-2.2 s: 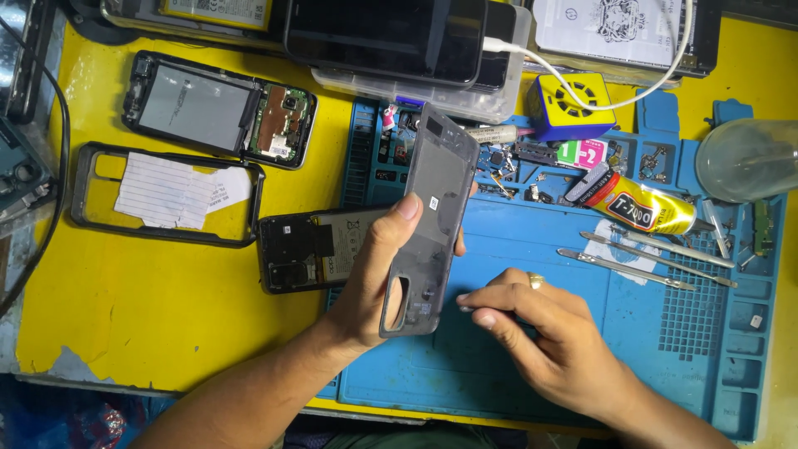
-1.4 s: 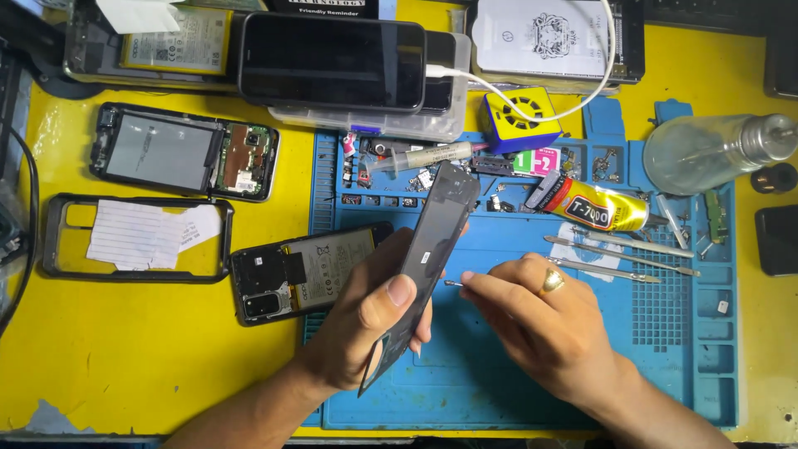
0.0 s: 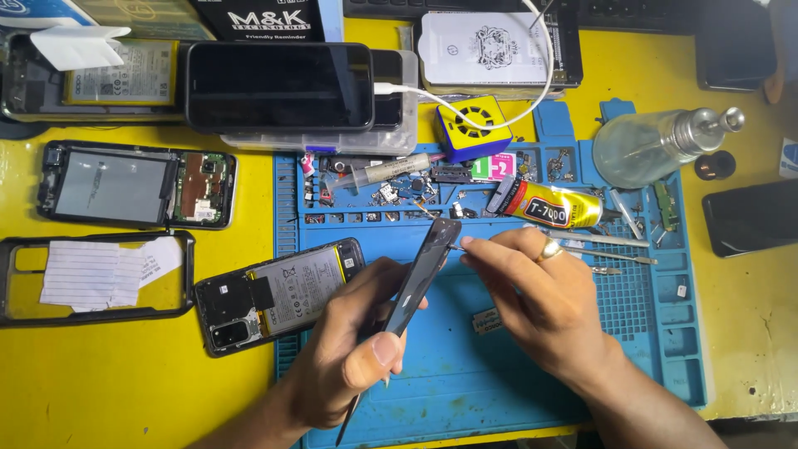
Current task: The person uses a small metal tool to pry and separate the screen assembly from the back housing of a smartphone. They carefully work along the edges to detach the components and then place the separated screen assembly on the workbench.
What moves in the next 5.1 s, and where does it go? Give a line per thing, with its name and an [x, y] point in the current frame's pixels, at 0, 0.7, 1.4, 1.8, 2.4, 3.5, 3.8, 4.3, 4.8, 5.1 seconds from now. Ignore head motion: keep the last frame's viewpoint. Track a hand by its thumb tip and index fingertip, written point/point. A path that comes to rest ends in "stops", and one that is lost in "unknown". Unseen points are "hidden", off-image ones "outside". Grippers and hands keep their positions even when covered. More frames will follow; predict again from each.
dark gray phone back cover: [404, 312] [390, 307] [400, 310] [402, 314] [395, 308] [329, 256] [335, 256] [344, 258] [336, 255] [334, 252]
thin metal pry tool: [460, 248] [461, 253] [456, 250] [458, 258] [469, 248] [458, 270] [433, 282] [437, 293] [450, 280] [429, 284]
left hand: [394, 337]/[439, 286] [368, 306]/[433, 279] [391, 329]/[432, 286] [395, 338]/[435, 297] [384, 322]/[436, 280] [389, 276]/[403, 288] [392, 273]/[403, 302] [400, 279]/[405, 305] [390, 272]/[396, 305] [388, 272]/[395, 306]
right hand: [476, 262]/[468, 243] [468, 265]/[465, 253] [467, 265]/[464, 244] [464, 276]/[454, 255] [473, 262]/[472, 241] [455, 282]/[458, 253] [439, 293]/[442, 275] [432, 314]/[439, 288] [443, 295]/[452, 276] [440, 289]/[435, 274]

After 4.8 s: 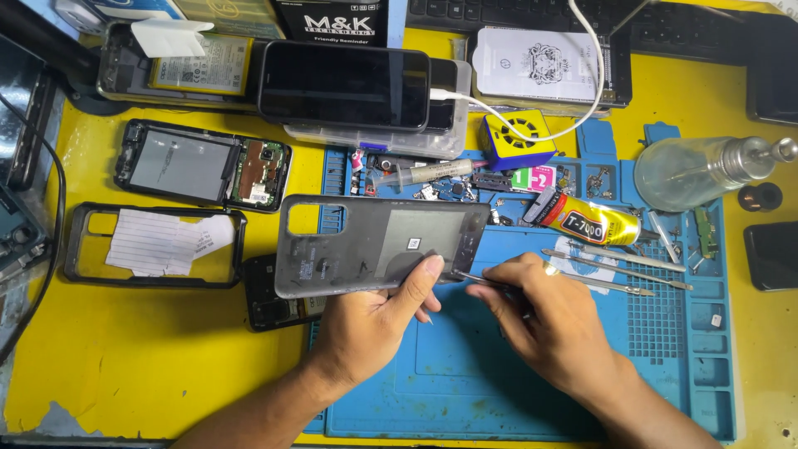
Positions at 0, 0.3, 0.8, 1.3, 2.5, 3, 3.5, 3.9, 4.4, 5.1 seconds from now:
dark gray phone back cover: [383, 247] [381, 244] [386, 257] [381, 256] [380, 259] [386, 248] [407, 282] [405, 286] [395, 284] [388, 277]
thin metal pry tool: [486, 283] [466, 285] [477, 297] [486, 286] [484, 282] [465, 290] [477, 307] [481, 312] [482, 313] [467, 298]
left hand: [433, 268]/[433, 301] [432, 268]/[433, 302] [441, 279]/[441, 300] [437, 273]/[437, 297] [437, 276]/[436, 301] [438, 275]/[434, 307] [459, 293]/[451, 304] [458, 298]/[444, 323] [451, 293]/[440, 319] [444, 284]/[433, 319]
right hand: [478, 297]/[489, 279] [476, 291]/[473, 276] [463, 324]/[472, 300] [477, 299]/[487, 282] [475, 293]/[484, 265] [476, 297]/[474, 290] [464, 313]/[489, 314] [462, 317]/[478, 331] [462, 335]/[456, 313] [476, 294]/[461, 317]

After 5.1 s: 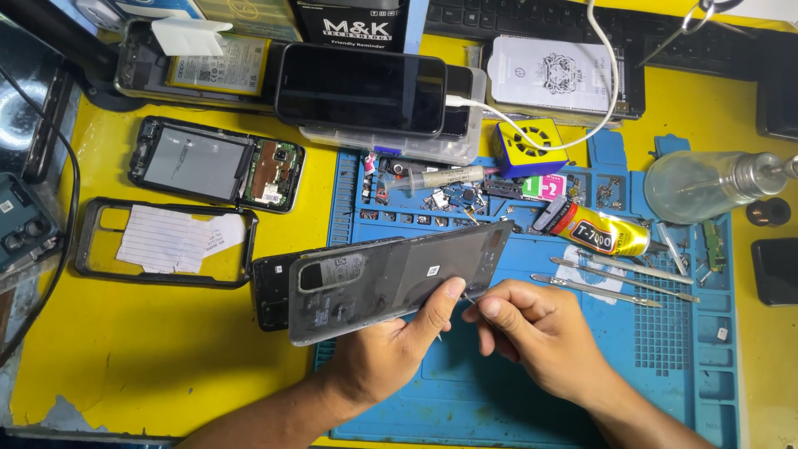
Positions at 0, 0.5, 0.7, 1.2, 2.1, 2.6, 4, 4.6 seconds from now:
dark gray phone back cover: [400, 281] [391, 269] [384, 251] [388, 246] [459, 258] [461, 265] [490, 278] [490, 275]
thin metal pry tool: [475, 303] [503, 289] [518, 287] [569, 280] [535, 313] [536, 306] [542, 239] [542, 239]
left hand: [457, 289]/[444, 323] [449, 285]/[447, 295] [439, 276]/[437, 319] [436, 281]/[435, 300] [464, 319]/[458, 333] [464, 321]/[458, 332] [470, 318]/[477, 294] [467, 314]/[483, 278]
right hand: [485, 300]/[469, 322] [501, 302]/[498, 294] [516, 295]/[503, 286] [591, 247]/[566, 259] [495, 294]/[501, 299] [498, 293]/[503, 301] [484, 289]/[484, 283] [486, 288]/[481, 286]

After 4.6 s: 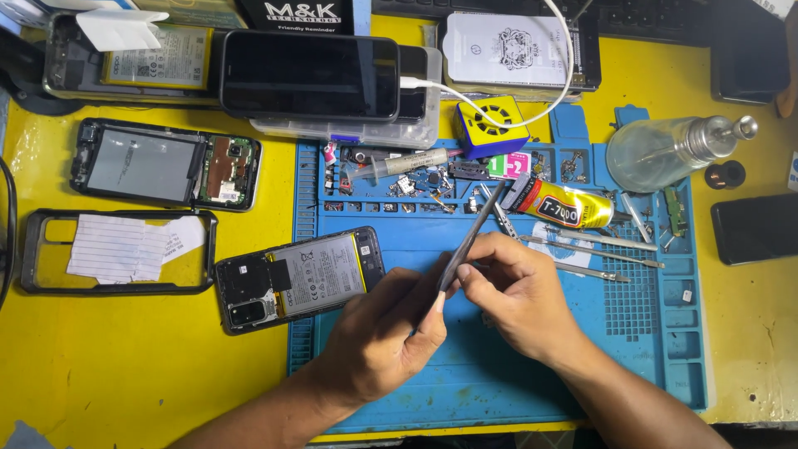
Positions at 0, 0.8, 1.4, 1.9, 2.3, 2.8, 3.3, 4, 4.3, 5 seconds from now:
dark gray phone back cover: [459, 257] [469, 253] [470, 253] [461, 252] [415, 215] [415, 215] [447, 190] [431, 231] [479, 290] [464, 303]
left hand: [437, 298]/[449, 261] [441, 303]/[453, 271] [444, 301]/[454, 265] [441, 302]/[446, 279] [425, 274]/[421, 293] [420, 258]/[426, 296] [407, 245]/[421, 263] [423, 269]/[434, 268] [442, 289]/[465, 235] [462, 332]/[484, 266]
right hand: [457, 271]/[452, 268] [461, 274]/[457, 274] [462, 272]/[459, 273] [461, 271]/[457, 269] [455, 285]/[449, 250] [461, 277]/[455, 248] [483, 267]/[490, 238] [519, 231]/[521, 193] [533, 225]/[516, 210] [518, 242]/[489, 214]

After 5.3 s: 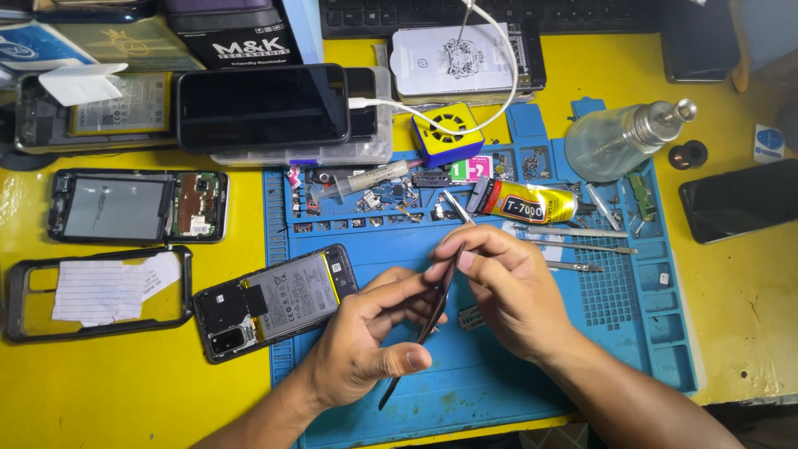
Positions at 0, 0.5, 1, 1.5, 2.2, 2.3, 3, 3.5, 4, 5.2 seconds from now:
dark gray phone back cover: [428, 322] [424, 322] [421, 320] [422, 320] [415, 317] [415, 318] [410, 310] [415, 326] [414, 323] [441, 260]
left hand: [425, 357]/[445, 276] [423, 350]/[447, 281] [422, 343]/[445, 288] [420, 341]/[444, 282] [414, 332]/[439, 287] [414, 336]/[442, 295] [402, 325]/[434, 324] [422, 341]/[442, 285] [415, 337]/[442, 294] [411, 338]/[445, 271]
right hand: [459, 261]/[445, 256] [453, 267]/[438, 251] [448, 266]/[436, 250] [445, 265]/[436, 249] [439, 275]/[436, 249] [448, 259]/[431, 245] [440, 271]/[433, 234] [452, 260]/[441, 253] [449, 266]/[441, 256] [457, 251]/[460, 249]

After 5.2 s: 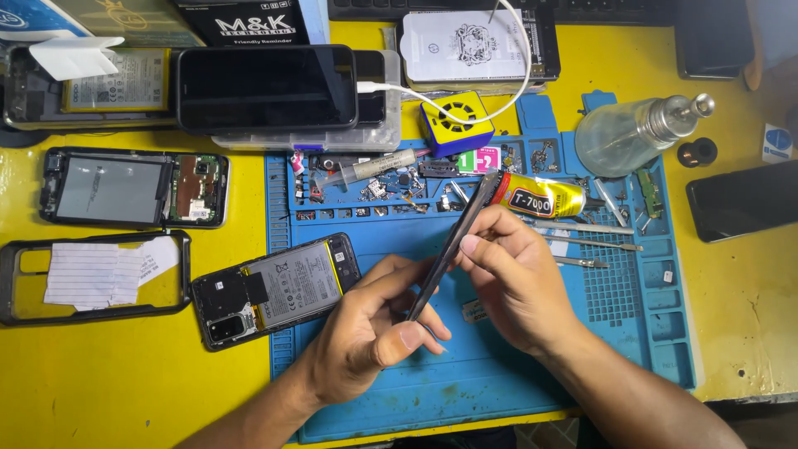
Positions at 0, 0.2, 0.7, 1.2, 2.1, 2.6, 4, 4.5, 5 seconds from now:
dark gray phone back cover: [450, 252] [452, 249] [453, 249] [452, 247] [457, 270] [454, 271] [438, 258] [431, 255] [399, 227]
left hand: [420, 330]/[453, 264] [425, 333]/[436, 264] [425, 329]/[443, 262] [416, 323]/[436, 270] [410, 318]/[422, 268] [406, 316]/[420, 267] [408, 309]/[419, 279] [406, 308]/[405, 316] [385, 294]/[386, 306]
right hand: [465, 244]/[468, 241] [456, 255]/[461, 252] [455, 256]/[461, 251] [450, 261]/[455, 249] [427, 281]/[444, 262] [432, 289]/[442, 263] [439, 274]/[438, 259] [452, 250]/[446, 263] [416, 290]/[412, 277]

